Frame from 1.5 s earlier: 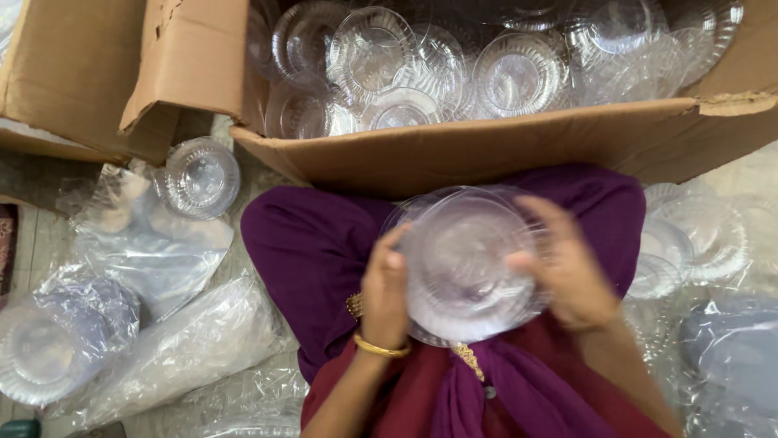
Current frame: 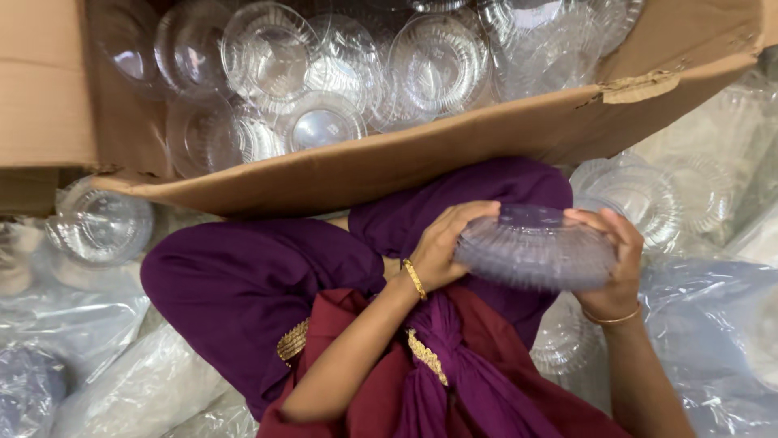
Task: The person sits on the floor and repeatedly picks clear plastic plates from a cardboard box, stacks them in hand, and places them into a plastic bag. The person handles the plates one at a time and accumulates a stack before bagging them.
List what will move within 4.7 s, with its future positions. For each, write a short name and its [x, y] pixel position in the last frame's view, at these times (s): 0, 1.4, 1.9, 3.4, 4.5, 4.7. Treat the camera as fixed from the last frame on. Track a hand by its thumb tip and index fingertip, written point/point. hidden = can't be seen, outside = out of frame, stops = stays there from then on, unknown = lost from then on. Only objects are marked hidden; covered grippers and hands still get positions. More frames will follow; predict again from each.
thick stack of clear plastic plates: [536, 248] [362, 272] stops
few clear ribbed plastic plates: [321, 129] [321, 129] [330, 157] [362, 258] [349, 265] [363, 267]
clear ribbed plastic plate: hidden hidden hidden [471, 239] [615, 239] [663, 274]
left hand: [484, 259]/[493, 210] [336, 217]/[336, 195] [313, 142]/[323, 114] [312, 264]/[308, 277] [295, 267]/[306, 283] [313, 266]/[322, 279]
right hand: [545, 271]/[598, 219] [372, 122]/[363, 103] [345, 145]/[344, 118] [491, 219]/[488, 214] [663, 245]/[671, 235] [668, 260]/[682, 258]

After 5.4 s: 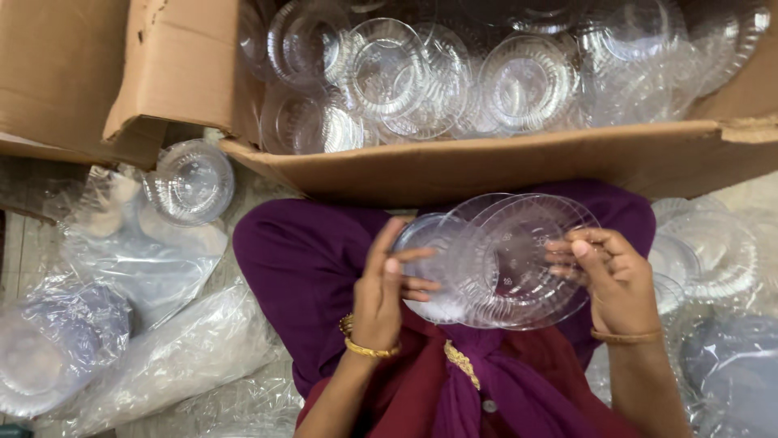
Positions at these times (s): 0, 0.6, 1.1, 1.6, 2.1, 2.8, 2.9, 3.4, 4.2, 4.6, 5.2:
few clear ribbed plastic plates: hidden [386, 73] [457, 91] [335, 49] [364, 53] [366, 142] [400, 214] [449, 280] [461, 276] [459, 279] [432, 277]
clear ribbed plastic plate: hidden hidden hidden hidden outside outside [650, 57] [499, 248] hidden hidden hidden
clear ribbed plastic plate: hidden hidden hidden hidden hidden hidden hidden hidden hidden [501, 307] [600, 271]
left hand: [407, 262]/[412, 229] [332, 89]/[340, 80] [416, 73]/[414, 67] [299, 70]/[277, 57] [296, 70]/[287, 47] [300, 151]/[303, 120] [340, 205]/[355, 177] [400, 263]/[400, 245] [412, 267]/[409, 260] [430, 277]/[414, 274] [385, 267]/[359, 226]
right hand: [569, 248]/[561, 235] [489, 272]/[493, 238] [517, 53]/[512, 39] [490, 91]/[458, 69] [486, 11]/[494, 1] outside [631, 86]/[639, 74] [561, 259]/[545, 232] outside [543, 295]/[555, 250] [644, 269]/[653, 273]

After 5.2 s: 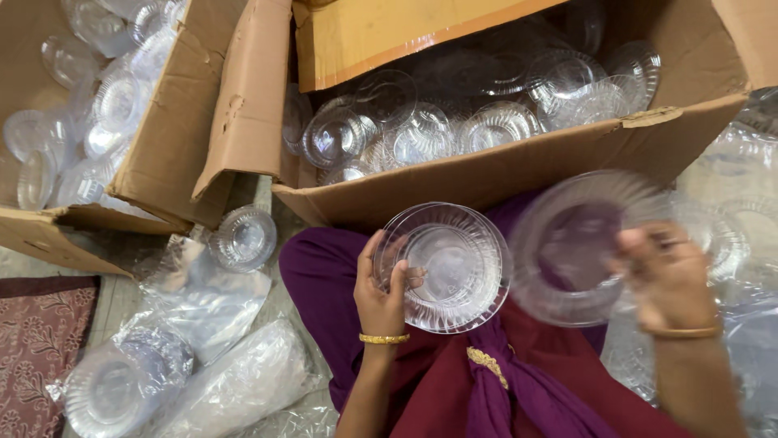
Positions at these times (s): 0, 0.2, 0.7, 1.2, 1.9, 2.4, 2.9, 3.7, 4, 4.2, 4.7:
few clear ribbed plastic plates: [442, 268] [454, 275] [450, 271] [376, 245] [463, 278] [463, 274] hidden hidden hidden hidden hidden
clear ribbed plastic plate: [586, 248] [493, 280] [579, 264] [541, 251] [696, 258] hidden hidden hidden hidden hidden hidden
handful of clear plastic plates: hidden hidden hidden hidden hidden hidden [415, 152] [374, 144] [370, 146] [365, 140] [405, 147]
left hand: [403, 263]/[379, 235] [409, 264]/[403, 245] [406, 264]/[390, 255] [342, 267]/[342, 256] [432, 269]/[418, 243] [442, 278]/[447, 249] [430, 149]/[438, 137] [351, 140]/[351, 116] [351, 144]/[347, 110] [356, 118]/[349, 108] [366, 139]/[360, 122]
right hand: [619, 237]/[629, 240] [530, 255]/[538, 248] [602, 250]/[602, 244] [557, 244]/[567, 230] [755, 276]/[762, 271] [630, 128]/[616, 115] [491, 122]/[482, 114] [479, 168]/[472, 160] [483, 144]/[493, 145] [475, 80]/[475, 82] [491, 136]/[482, 128]

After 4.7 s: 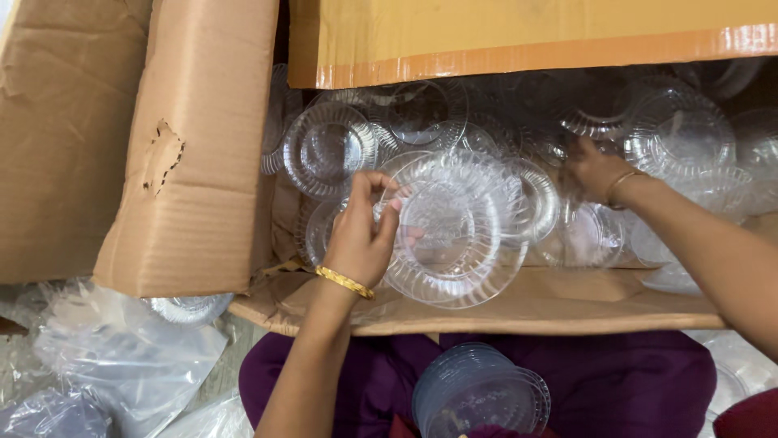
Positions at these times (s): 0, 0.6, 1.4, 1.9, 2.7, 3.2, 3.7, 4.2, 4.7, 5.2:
handful of clear plastic plates: [450, 229] [405, 201] [449, 216] [459, 237] [436, 267] outside outside [453, 417] [462, 414] outside
bunch of clear ribbed plastic plates: hidden hidden hidden hidden hidden hidden outside [616, 404] [668, 404] [630, 387]
left hand: [392, 201]/[385, 169] [353, 187]/[343, 130] [380, 190]/[377, 131] [399, 232]/[423, 163] [338, 253]/[308, 172] outside/[532, 389] [468, 424]/[440, 375] [397, 408]/[397, 377] [406, 407]/[399, 368] [450, 416]/[442, 407]
right hand: [554, 192]/[542, 172] [570, 162]/[562, 154] [543, 154]/[527, 131] [515, 186]/[519, 172] outside [665, 416]/[674, 387] outside [659, 420]/[642, 379] [729, 429]/[719, 388] [696, 416]/[675, 382]

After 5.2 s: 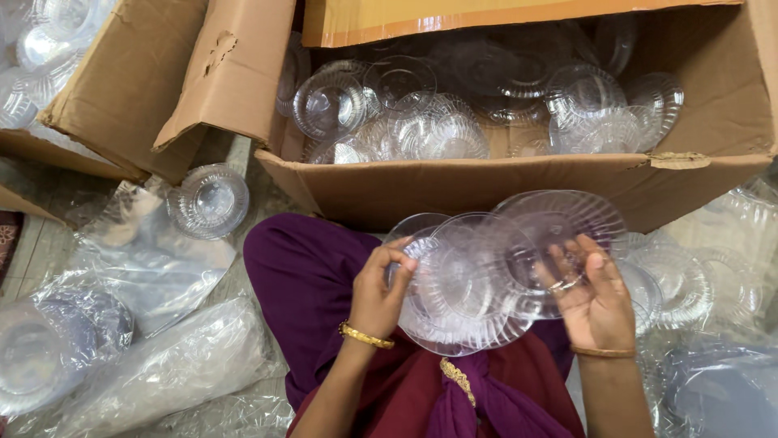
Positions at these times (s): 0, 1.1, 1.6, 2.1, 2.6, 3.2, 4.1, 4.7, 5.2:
bunch of clear ribbed plastic plates: [553, 253] [547, 264] [531, 297] hidden hidden [535, 273] [503, 271] [526, 260] [601, 260]
left hand: [413, 261]/[409, 261] [405, 258]/[402, 222] [438, 182]/[446, 158] [487, 65]/[489, 58] [482, 103]/[479, 107] [469, 235]/[482, 229] [414, 233]/[446, 227] [412, 249]/[424, 229] [371, 244]/[377, 238]
right hand: [597, 259]/[584, 244] [573, 270]/[571, 250] [545, 288]/[531, 276] [564, 266]/[548, 263] unknown

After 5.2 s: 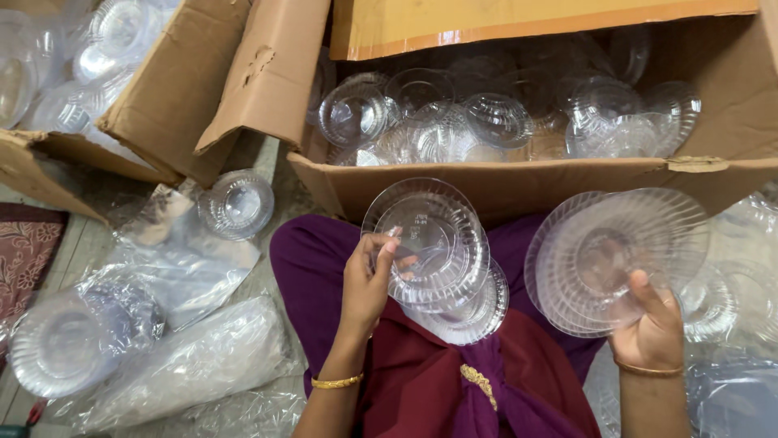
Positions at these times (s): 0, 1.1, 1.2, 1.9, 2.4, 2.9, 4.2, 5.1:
bunch of clear ribbed plastic plates: [617, 262] [535, 255] [526, 254] [517, 249] [513, 251] [471, 290] hidden hidden
clear ribbed plastic plate: hidden hidden hidden hidden hidden hidden [423, 106] [417, 84]
left hand: [391, 243]/[396, 238] [451, 275]/[449, 269] [447, 270]/[433, 273] [407, 264]/[415, 232] [418, 265]/[426, 249] [401, 312]/[396, 245] [394, 90]/[398, 84] [387, 66]/[386, 30]
right hand: [634, 274]/[624, 247] [580, 263]/[572, 236] [568, 263]/[560, 239] [564, 271]/[559, 249] [570, 268]/[566, 247] [530, 290]/[548, 255] [452, 135]/[435, 107] [483, 104]/[463, 59]

